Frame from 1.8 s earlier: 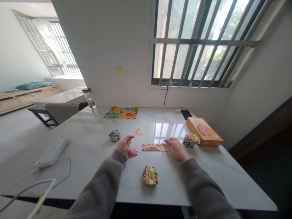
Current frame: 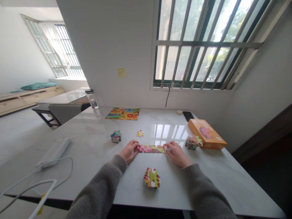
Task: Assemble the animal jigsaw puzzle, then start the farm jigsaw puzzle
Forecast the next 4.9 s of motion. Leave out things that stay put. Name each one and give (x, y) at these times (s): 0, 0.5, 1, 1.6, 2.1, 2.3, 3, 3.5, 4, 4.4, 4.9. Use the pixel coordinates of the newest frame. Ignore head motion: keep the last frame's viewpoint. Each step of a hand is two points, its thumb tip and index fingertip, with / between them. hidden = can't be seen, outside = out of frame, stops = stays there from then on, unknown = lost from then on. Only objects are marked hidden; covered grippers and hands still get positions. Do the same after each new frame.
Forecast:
green and white puzzle piece: (152, 176) (152, 176) (152, 176) (152, 176) (153, 176) (153, 178) (152, 174) (150, 163) (160, 148) (161, 139) (156, 138)
left hand: (137, 151)/(141, 147) (138, 153)/(146, 151) (137, 153)/(141, 152) (133, 153)/(138, 152) (152, 183)/(155, 171) (151, 188)/(155, 173) (149, 180)/(151, 167) (150, 168)/(150, 160) (151, 175)/(153, 164) (151, 184)/(153, 169) (152, 185)/(153, 173)
right hand: (167, 148)/(164, 146) (167, 151)/(164, 151) (166, 151)/(161, 148) (169, 151)/(163, 148) (168, 155)/(164, 151) (168, 155)/(164, 152) (169, 154)/(164, 151) (154, 159)/(157, 166) (163, 149)/(164, 154) (163, 138)/(163, 142) (164, 136)/(162, 137)

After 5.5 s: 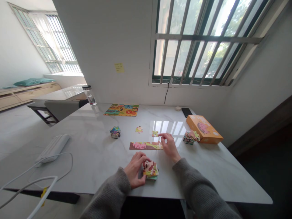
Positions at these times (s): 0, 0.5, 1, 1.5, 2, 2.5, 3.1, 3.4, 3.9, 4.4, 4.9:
brown-spotted cow puzzle piece: (150, 167) (147, 156) (157, 136) (164, 135) stops
peach and brown puzzle piece: hidden (151, 168) (151, 168) (151, 168) (152, 146) (151, 142) (145, 138) (146, 135) stops
left hand: (142, 176)/(151, 163) (142, 165)/(143, 157) (146, 157)/(148, 149) (148, 176)/(151, 165) (149, 152)/(149, 145) (148, 146)/(150, 140) (144, 142)/(142, 135) (145, 139)/(143, 132) (142, 135)/(141, 130) (137, 140)/(139, 140) (150, 180)/(154, 164)
right hand: (162, 137)/(158, 136) (157, 140)/(154, 143) (160, 136)/(159, 142) (168, 134)/(170, 137) (157, 136)/(155, 142) (154, 138)/(155, 143) (165, 133)/(162, 132) (164, 134)/(161, 133) (170, 134)/(166, 132) (167, 136)/(163, 135) (166, 137)/(163, 134)

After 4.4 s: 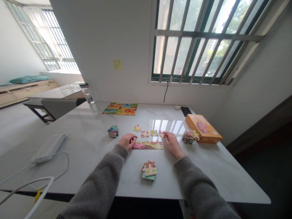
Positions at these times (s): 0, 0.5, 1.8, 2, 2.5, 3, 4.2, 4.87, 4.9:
pink and brown corner puzzle piece: (135, 145) (135, 145) hidden hidden (131, 146) (131, 145) (126, 148) stops
fence pattern puzzle piece: (150, 168) (150, 168) (148, 145) (162, 143) (162, 145) (162, 145) (157, 148) stops
left hand: (136, 140)/(137, 139) (148, 180)/(153, 163) (144, 151)/(146, 140) (136, 146)/(138, 141) (127, 144)/(129, 142) (129, 145)/(132, 145) (123, 147)/(125, 147) (147, 175)/(149, 165) (147, 175)/(149, 166)
right hand: (166, 136)/(162, 134) (165, 136)/(162, 133) (154, 149)/(150, 143) (163, 146)/(160, 142) (167, 147)/(163, 144) (170, 147)/(165, 146) (165, 151)/(158, 149) (151, 174)/(148, 165) (151, 174)/(149, 165)

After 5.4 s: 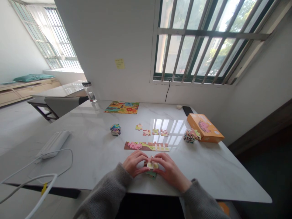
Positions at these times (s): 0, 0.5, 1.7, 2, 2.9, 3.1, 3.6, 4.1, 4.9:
fence pattern end puzzle piece: (152, 164) (174, 148) (172, 150) (173, 152) stops
mint green puzzle piece: hidden (151, 167) (151, 167) (151, 167) (151, 168) (151, 168) (147, 151) (151, 145) (148, 146)
left hand: (149, 169)/(149, 161) (125, 150)/(128, 146) (126, 152)/(128, 149) (123, 156)/(126, 153) (145, 173)/(150, 165) (147, 175)/(152, 169) (144, 157)/(148, 153) (147, 150)/(149, 148) (143, 144)/(147, 143)
right hand: (154, 169)/(150, 160) (176, 151)/(173, 149) (172, 159)/(168, 152) (172, 165)/(167, 155) (173, 164)/(167, 153) (173, 164)/(168, 153) (173, 163)/(168, 154) (171, 155)/(167, 149) (149, 145)/(153, 148)

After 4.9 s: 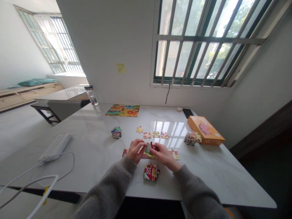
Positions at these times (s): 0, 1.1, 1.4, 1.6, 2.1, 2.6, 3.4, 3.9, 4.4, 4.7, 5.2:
mint green puzzle piece: (149, 148) (149, 144) (150, 147) (150, 144) (156, 145) (157, 138) stops
red barn puzzle piece: (151, 172) (151, 172) (151, 172) (151, 172) (151, 172) (151, 172) (151, 170) (150, 145) (161, 133) (170, 136) (172, 141)
left hand: (143, 147)/(147, 146) (144, 151)/(146, 147) (144, 152)/(147, 149) (144, 151)/(147, 143) (123, 139)/(125, 138) (129, 147)/(131, 147) (147, 176)/(153, 164) (147, 148)/(151, 144) (143, 141)/(146, 140) (141, 141)/(143, 141) (145, 146)/(147, 147)
right hand: (149, 148)/(153, 151) (153, 149)/(152, 140) (153, 151)/(150, 145) (154, 148)/(151, 145) (158, 146)/(156, 142) (160, 141)/(159, 140) (162, 141)/(160, 139) (157, 140)/(154, 132) (163, 136)/(162, 129) (174, 137)/(172, 131) (174, 142)/(175, 135)

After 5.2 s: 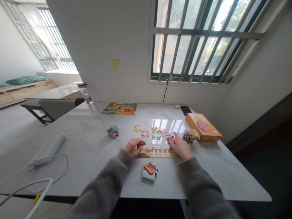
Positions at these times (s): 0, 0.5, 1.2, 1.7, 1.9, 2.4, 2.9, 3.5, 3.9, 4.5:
yellow puzzle piece: (137, 128) (137, 128) (136, 128) (131, 134) (132, 136) (125, 143) stops
left hand: (143, 145)/(146, 146) (147, 177)/(153, 161) (120, 143)/(123, 142) (121, 144)/(124, 143) (122, 148)/(123, 146) (119, 149)/(119, 148) (122, 151)/(120, 148) (122, 151)/(125, 149) (120, 148)/(123, 148) (119, 146)/(115, 153)
right hand: (173, 140)/(174, 132) (170, 138)/(171, 132) (141, 131)/(139, 129) (133, 137)/(131, 131) (133, 132)/(130, 132) (127, 139)/(123, 139) (127, 140)/(124, 140) (128, 146)/(125, 143) (146, 142)/(139, 139) (173, 138)/(169, 134)

